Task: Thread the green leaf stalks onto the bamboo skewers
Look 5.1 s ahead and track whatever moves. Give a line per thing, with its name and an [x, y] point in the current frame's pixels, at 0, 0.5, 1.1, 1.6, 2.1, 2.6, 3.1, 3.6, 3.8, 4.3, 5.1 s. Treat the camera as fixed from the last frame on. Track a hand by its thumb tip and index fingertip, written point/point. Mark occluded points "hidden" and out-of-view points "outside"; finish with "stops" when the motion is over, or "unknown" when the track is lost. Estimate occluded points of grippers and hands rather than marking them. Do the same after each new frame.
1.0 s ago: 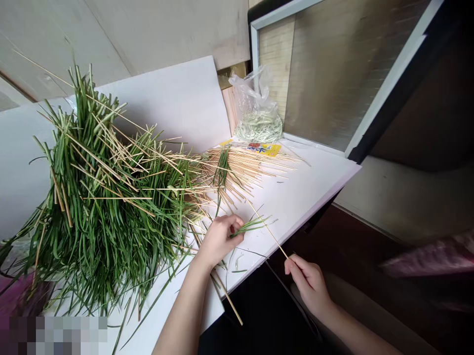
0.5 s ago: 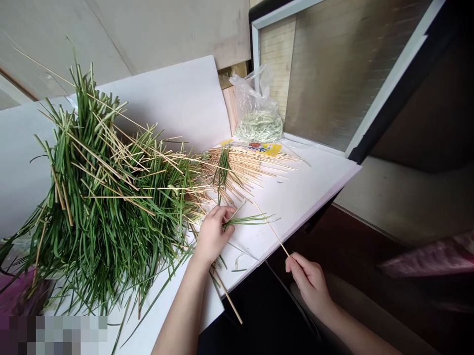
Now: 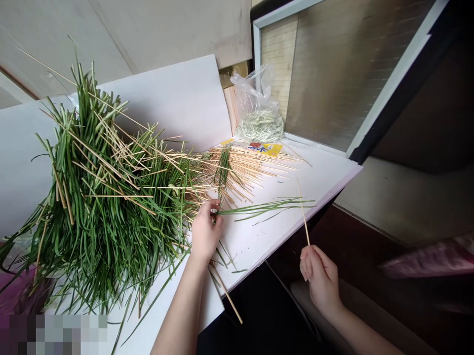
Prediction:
thin bamboo skewer: [304, 219] [291, 220] [279, 228] [264, 240] [260, 238] [260, 234] [261, 235] [259, 236] stops
small bunch of green leaf stalks: [256, 208] [245, 217] [238, 225] [230, 233] [228, 235] [231, 233] [234, 233] [231, 234] stops
left hand: [217, 217]/[221, 204] [216, 204]/[217, 204] [224, 208]/[222, 207] [219, 204]/[221, 206] [233, 215]/[231, 201] [229, 216]/[232, 210] [230, 229]/[237, 221] [230, 219]/[229, 208] [231, 218]/[229, 208] [231, 215]/[229, 209] [230, 213]/[231, 210]
right hand: [307, 247]/[304, 264] [300, 251]/[297, 268] [296, 261]/[295, 279] [285, 265]/[289, 284] [282, 262]/[289, 281] stops

